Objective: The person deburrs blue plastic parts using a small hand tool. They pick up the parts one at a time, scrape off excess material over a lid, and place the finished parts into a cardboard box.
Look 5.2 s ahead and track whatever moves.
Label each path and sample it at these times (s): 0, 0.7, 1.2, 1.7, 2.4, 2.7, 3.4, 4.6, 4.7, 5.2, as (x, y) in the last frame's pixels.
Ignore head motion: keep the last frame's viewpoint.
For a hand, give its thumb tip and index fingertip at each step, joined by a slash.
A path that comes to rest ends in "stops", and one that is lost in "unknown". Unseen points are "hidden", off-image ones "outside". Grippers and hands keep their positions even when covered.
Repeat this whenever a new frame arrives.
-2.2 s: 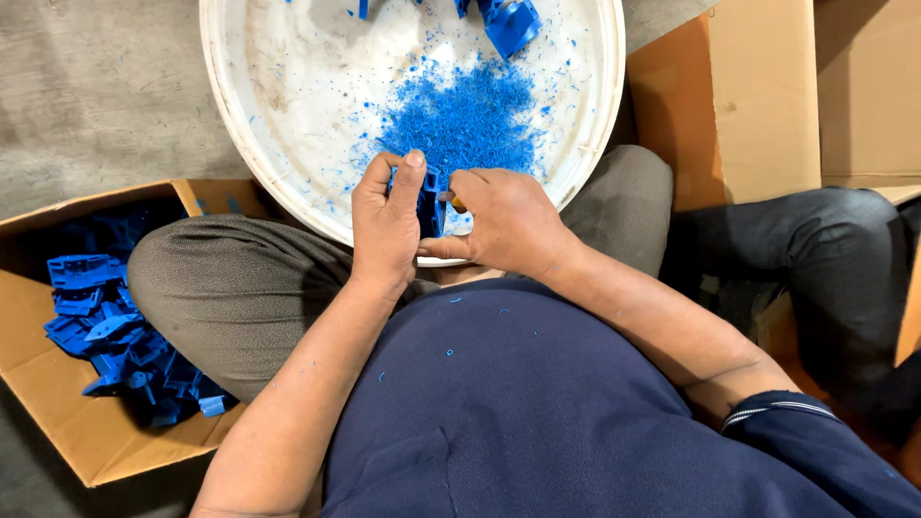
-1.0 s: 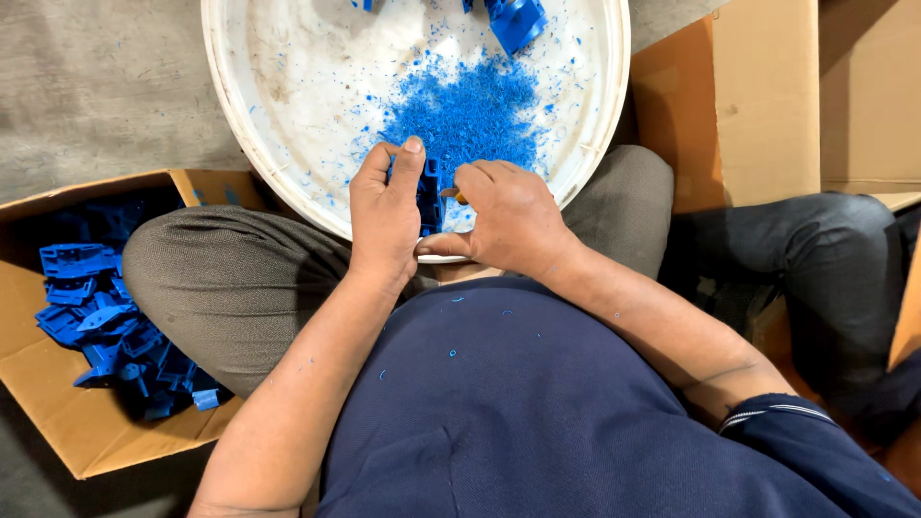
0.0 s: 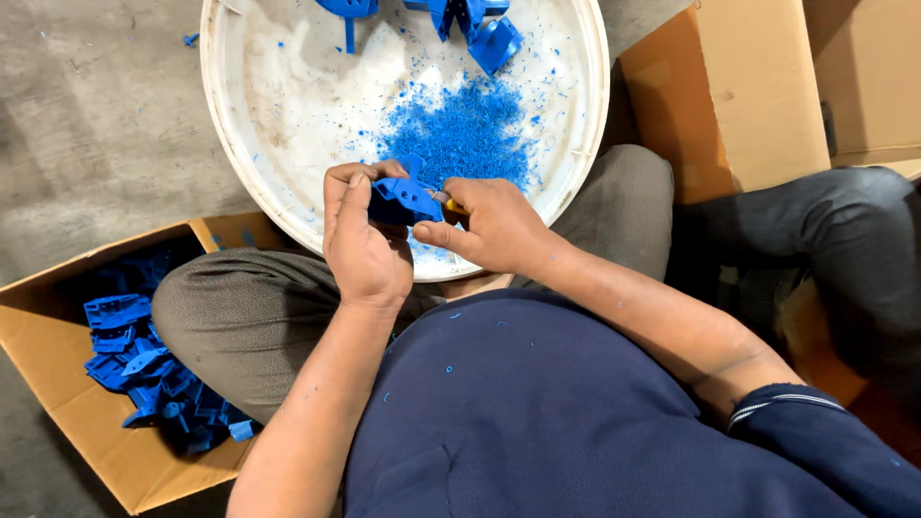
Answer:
blue plastic part: (403, 203) (402, 201) (401, 206) (416, 225) (411, 214) (413, 216) (415, 219) stops
yellow-handled deburring knife: (452, 206) (451, 210) (446, 204) (420, 186) (453, 214) (449, 217) (450, 216) (451, 231) stops
left hand: (359, 179)/(368, 178) (364, 179)/(373, 176) (368, 175)/(373, 173) (391, 171)/(397, 194) (380, 167)/(388, 192) (379, 170)/(387, 194) (389, 169)/(393, 197) (414, 170)/(404, 201) (413, 168)/(404, 199) (400, 171)/(402, 198)
right hand: (416, 236)/(458, 220) (418, 231)/(462, 226) (448, 189)/(446, 202) (424, 181)/(442, 181) (424, 257)/(445, 214) (419, 255)/(452, 222) (420, 255)/(454, 216) (420, 273)/(462, 234) (421, 274)/(467, 241) (422, 276)/(451, 225)

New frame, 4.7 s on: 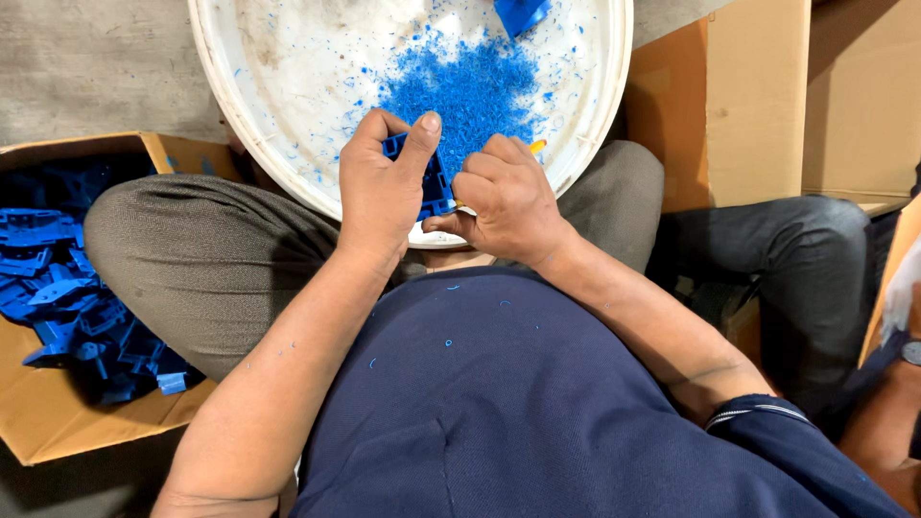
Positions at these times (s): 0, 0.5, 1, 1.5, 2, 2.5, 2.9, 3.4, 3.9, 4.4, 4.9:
blue plastic part: (429, 174) (431, 178) (434, 169) (434, 169) (428, 189) (432, 196) (433, 196) (432, 188) (432, 189) (432, 186) (429, 180)
yellow-handled deburring knife: (460, 194) (464, 188) (476, 184) (480, 161) (457, 174) (461, 179) (458, 179) (459, 201) (459, 190) (463, 196) (459, 200)
left hand: (434, 118)/(415, 151) (419, 118)/(415, 149) (427, 99)/(421, 123) (427, 123)/(428, 120) (429, 130)/(424, 129) (433, 139)/(425, 138) (431, 139)/(422, 143) (431, 136)/(422, 136) (433, 134)/(423, 134) (428, 131)/(421, 134) (419, 120)/(411, 129)
right hand: (423, 236)/(477, 208) (426, 237)/(462, 188) (426, 193)/(459, 175) (453, 173)/(473, 172) (423, 246)/(459, 184) (422, 246)/(460, 184) (421, 250)/(462, 186) (420, 231)/(463, 207) (417, 230)/(468, 197) (420, 229)/(469, 201) (422, 221)/(468, 206)

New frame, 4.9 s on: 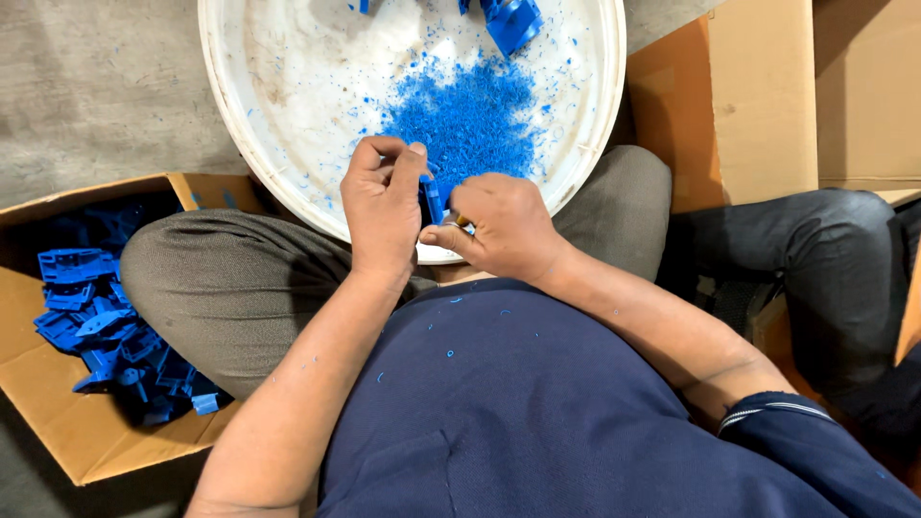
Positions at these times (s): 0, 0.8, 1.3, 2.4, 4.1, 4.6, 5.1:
blue plastic part: (430, 201) (430, 196) (432, 192) (416, 184) hidden hidden hidden
yellow-handled deburring knife: (459, 219) (474, 177) (465, 180) (468, 194) hidden (543, 209) (527, 215)
left hand: (417, 146)/(411, 154) (405, 150)/(412, 177) (407, 152)/(419, 171) (393, 154)/(405, 170) unknown
right hand: (424, 241)/(469, 224) (436, 229)/(464, 175) (431, 249)/(466, 189) (438, 218)/(464, 212) unknown

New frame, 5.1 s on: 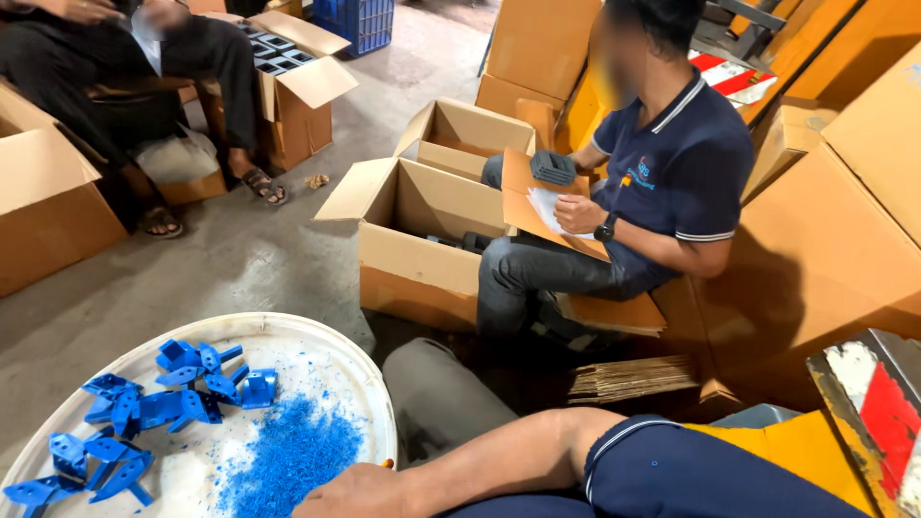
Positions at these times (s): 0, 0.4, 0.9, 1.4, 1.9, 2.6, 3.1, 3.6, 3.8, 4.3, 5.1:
yellow-handled deburring knife: (387, 465) (356, 494) outside outside outside outside outside (301, 459) (292, 504) outside outside
right hand: outside outside outside outside outside outside outside (297, 460)/(281, 466) (297, 502)/(280, 501) outside outside

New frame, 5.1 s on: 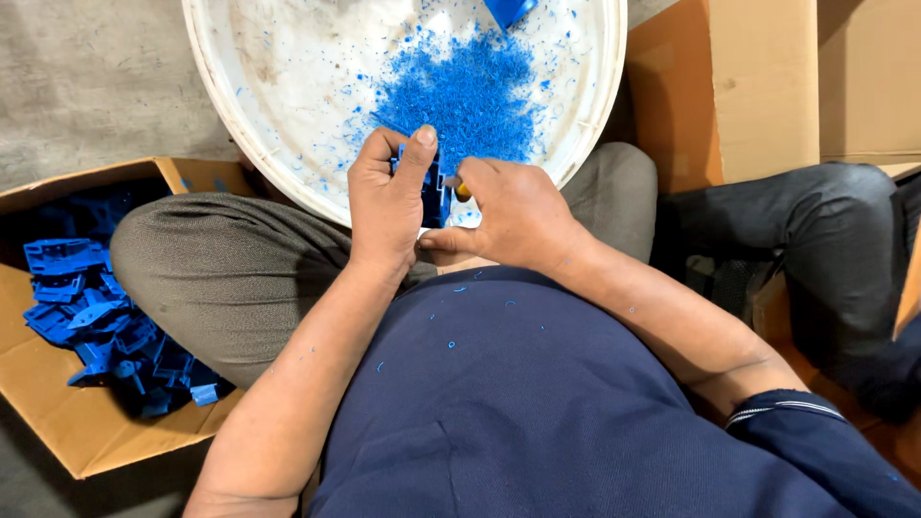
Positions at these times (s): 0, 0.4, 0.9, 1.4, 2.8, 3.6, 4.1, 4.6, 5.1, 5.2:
yellow-handled deburring knife: (462, 189) (461, 200) (464, 198) (465, 204) (467, 195) (447, 167) (475, 187) (466, 192) (466, 210) (465, 212)
left hand: (426, 136)/(422, 163) (422, 131)/(418, 161) (416, 128)/(414, 164) (407, 128)/(409, 161) (377, 133)/(394, 147) (406, 137)/(406, 161) (396, 133)/(402, 164) (401, 135)/(405, 165) (424, 136)/(420, 159) (423, 136)/(420, 159)
right hand: (427, 248)/(463, 192) (427, 238)/(467, 206) (429, 234)/(470, 202) (428, 233)/(474, 208) (439, 201)/(476, 213) (452, 168)/(464, 170) (446, 230)/(461, 189) (433, 227)/(466, 192) (435, 237)/(482, 217) (435, 234)/(482, 220)

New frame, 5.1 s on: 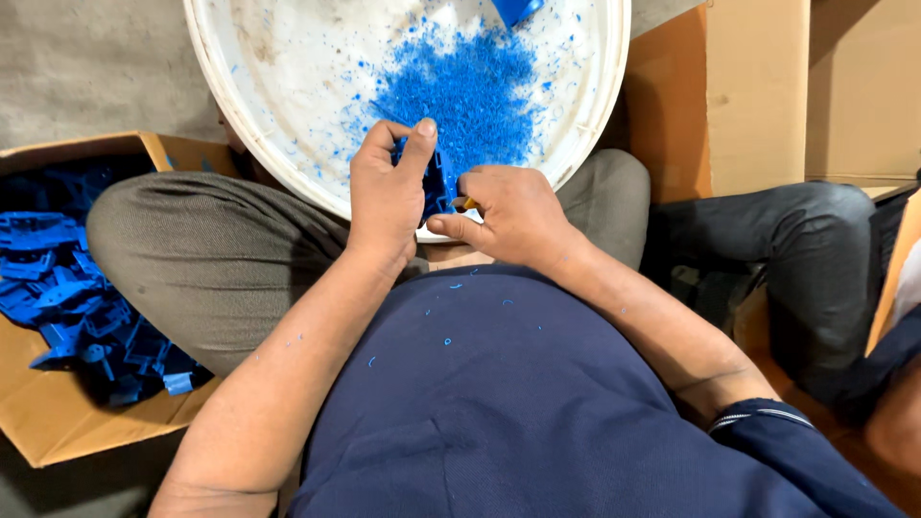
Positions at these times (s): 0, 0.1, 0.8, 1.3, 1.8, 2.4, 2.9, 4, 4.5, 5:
blue plastic part: (436, 178) (434, 178) (430, 169) (433, 176) (433, 173) (422, 167) (438, 169) (379, 156) (388, 167) (384, 167)
yellow-handled deburring knife: (466, 203) (465, 206) (469, 183) (467, 193) (461, 194) (488, 177) (466, 160) (439, 189) (426, 196) (439, 193)
left hand: (428, 125)/(422, 149) (428, 125)/(422, 148) (393, 119)/(408, 151) (397, 115)/(408, 149) (400, 116)/(406, 150) (381, 117)/(401, 128) (411, 143)/(415, 150) (348, 124)/(348, 134) (366, 135)/(359, 147) (361, 134)/(354, 145)
right hand: (433, 229)/(481, 212) (433, 226)/(480, 215) (434, 222)/(470, 189) (433, 216)/(473, 194) (438, 218)/(471, 202) (461, 190)/(466, 188) (450, 174)/(441, 169) (462, 211)/(435, 172) (451, 217)/(421, 188) (465, 215)/(442, 178)

